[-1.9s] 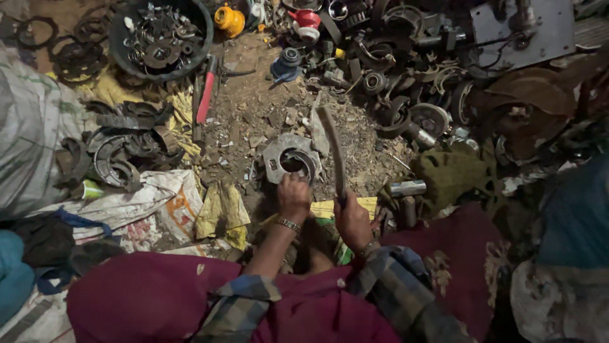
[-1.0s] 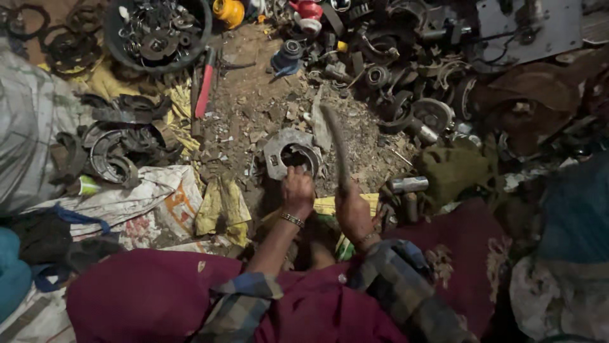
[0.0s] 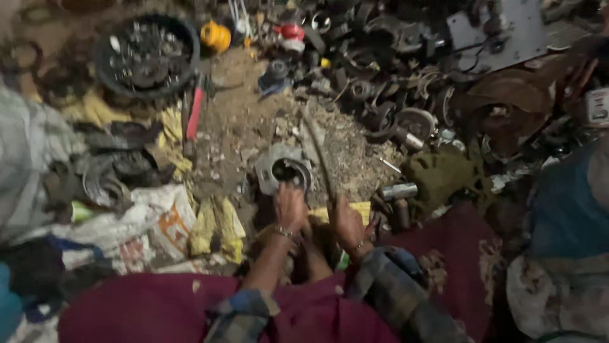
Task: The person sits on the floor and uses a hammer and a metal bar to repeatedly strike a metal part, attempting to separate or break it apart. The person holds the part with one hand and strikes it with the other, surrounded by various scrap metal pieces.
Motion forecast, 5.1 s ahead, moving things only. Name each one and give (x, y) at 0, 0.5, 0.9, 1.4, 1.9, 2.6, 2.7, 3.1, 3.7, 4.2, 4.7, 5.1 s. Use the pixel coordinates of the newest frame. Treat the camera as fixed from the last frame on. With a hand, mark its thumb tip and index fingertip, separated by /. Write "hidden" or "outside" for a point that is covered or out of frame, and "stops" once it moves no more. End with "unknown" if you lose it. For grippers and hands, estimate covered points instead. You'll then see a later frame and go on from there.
long curved metal cleaver blade: (321, 160) (343, 137) (337, 146) (331, 147) (317, 153) (313, 179) (313, 178) (385, 163) (316, 172) (321, 164) (314, 171) (328, 149)
curved metal brake shoe with tan lining: (300, 172) (299, 163) (299, 165) (294, 167) (289, 171) (286, 173) (287, 172) (292, 171) stops
left hand: (299, 196)/(301, 192) (297, 190)/(298, 189) (293, 187)/(293, 186) (295, 175)/(285, 167) (295, 179)/(288, 174) (292, 167)/(290, 166) (293, 166)/(291, 165) (298, 168)/(293, 167) (296, 168)/(292, 169) (298, 170)/(293, 169) stops
right hand: (332, 201)/(339, 197) (336, 197)/(343, 192) (336, 198)/(344, 194) (330, 198)/(339, 192) (326, 207)/(334, 201) (335, 234)/(338, 223) (332, 233)/(334, 221) (341, 221)/(347, 214) (335, 223)/(342, 204) (334, 220)/(339, 207) (327, 220)/(332, 210) (338, 214)/(345, 207)

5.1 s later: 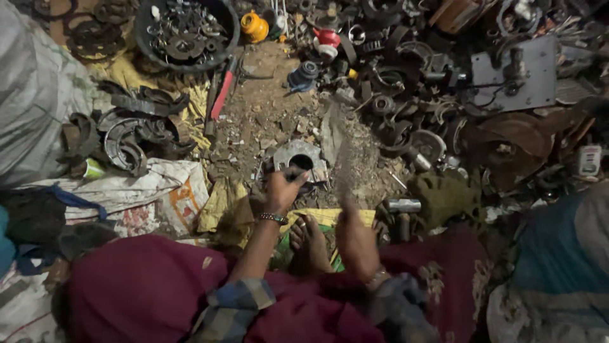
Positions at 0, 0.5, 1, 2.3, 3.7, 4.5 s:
long curved metal cleaver blade: (344, 157) (334, 170) (323, 183) (399, 153) (372, 141) (325, 174)
left hand: (307, 177)/(304, 176) (306, 175)/(301, 174) (301, 177)/(297, 175) (292, 174)/(287, 174) (295, 179)/(292, 178) (297, 178)/(295, 177)
right hand: (346, 221)/(353, 215) (342, 222)/(349, 212) (338, 224)/(344, 217) (354, 226)/(364, 217) (355, 219)/(364, 215) (335, 227)/(340, 224)

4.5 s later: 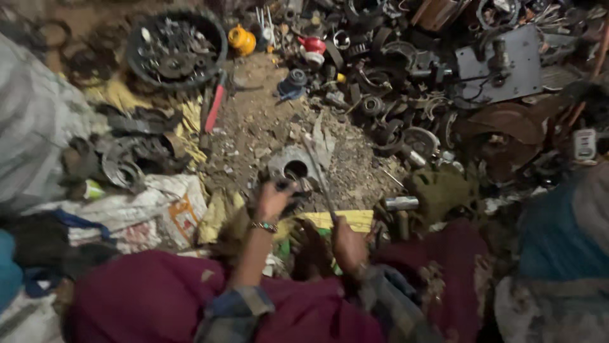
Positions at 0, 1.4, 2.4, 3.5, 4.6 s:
long curved metal cleaver blade: (320, 177) (319, 176) (332, 175) (376, 132) (483, 196)
left hand: (293, 184)/(291, 183) (289, 172)/(295, 178) (297, 178)/(299, 186) stops
right hand: (333, 230)/(338, 226) (326, 227)/(335, 222) (340, 219)/(347, 216) (354, 209)/(361, 205) (357, 213)/(363, 210)

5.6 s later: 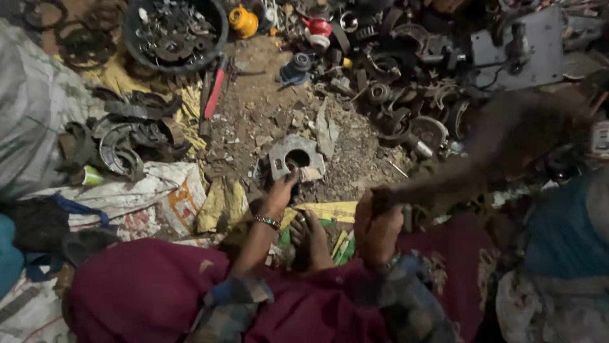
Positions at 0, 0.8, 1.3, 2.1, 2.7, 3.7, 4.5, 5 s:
long curved metal cleaver blade: (481, 157) (332, 153) (342, 146) (333, 157) (318, 160) (319, 153) (361, 141) (330, 153)
left hand: (295, 168)/(294, 171) (296, 175)/(292, 182) (293, 174)/(293, 181) (292, 172)/(290, 178) (292, 187)/(293, 175) (297, 171)/(294, 176) stops
right hand: (361, 200)/(369, 198) (339, 211)/(347, 202) (343, 207)/(353, 198) (338, 201)/(347, 196) (331, 208)/(340, 200) (331, 199)/(337, 197) (341, 198)/(353, 188) (337, 201)/(345, 196)

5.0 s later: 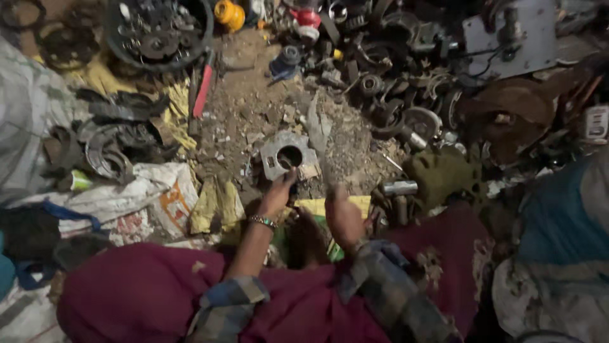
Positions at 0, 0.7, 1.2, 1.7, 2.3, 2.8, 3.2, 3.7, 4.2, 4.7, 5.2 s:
long curved metal cleaver blade: (325, 152) (355, 128) (334, 144) (326, 150) (326, 149) (322, 153) (334, 161) (331, 160) (350, 136) (329, 153) (319, 157)
curved metal brake shoe with tan lining: (302, 173) (299, 171) (297, 176) (288, 171) (291, 174) (298, 175) (298, 175) (299, 176) (300, 171) stops
left hand: (295, 175)/(291, 178) (292, 176)/(293, 179) (287, 175)/(291, 178) (273, 173)/(275, 171) (282, 174)/(281, 175) (289, 178)/(287, 173) (290, 179)/(290, 175) (290, 177)/(289, 175) (288, 179)/(289, 178) (280, 175)/(278, 172) (289, 177)/(279, 162)
right hand: (335, 200)/(342, 195) (348, 199)/(356, 195) (338, 210)/(348, 202) (324, 204)/(332, 194) (326, 206)/(332, 195) (329, 208)/(337, 201) (335, 206)/(344, 203) (336, 207)/(343, 202) (345, 203)/(351, 200) (333, 204)/(341, 199) (326, 206)/(333, 203)

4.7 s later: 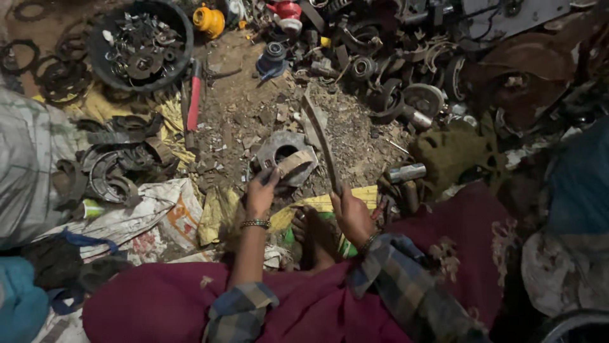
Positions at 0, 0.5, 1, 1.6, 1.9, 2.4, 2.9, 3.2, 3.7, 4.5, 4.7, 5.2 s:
long curved metal cleaver blade: (324, 146) (313, 151) (320, 152) (351, 138) (324, 147) (333, 134) (321, 147) (324, 151) (306, 151) (297, 160) (303, 154) (302, 165)
left hand: (278, 172)/(276, 169) (285, 174)/(274, 160) (283, 178)/(278, 160) (285, 185)/(277, 168) (284, 183)/(275, 167) (283, 180)/(278, 168) (288, 181)/(280, 166) (287, 181)/(278, 166) (299, 181)/(284, 166) (273, 161)/(276, 184) (281, 163)/(281, 179) (277, 163)/(279, 177)
right hand: (333, 198)/(341, 192) (325, 201)/(333, 197) (330, 200)/(339, 196) (338, 197)/(344, 193) (331, 196)/(339, 192) (337, 195)/(344, 194) (330, 201)/(338, 194) (332, 196)/(341, 193) (320, 200)/(329, 196) (318, 208)/(326, 205) (319, 206)/(329, 204) (322, 204)/(330, 201)

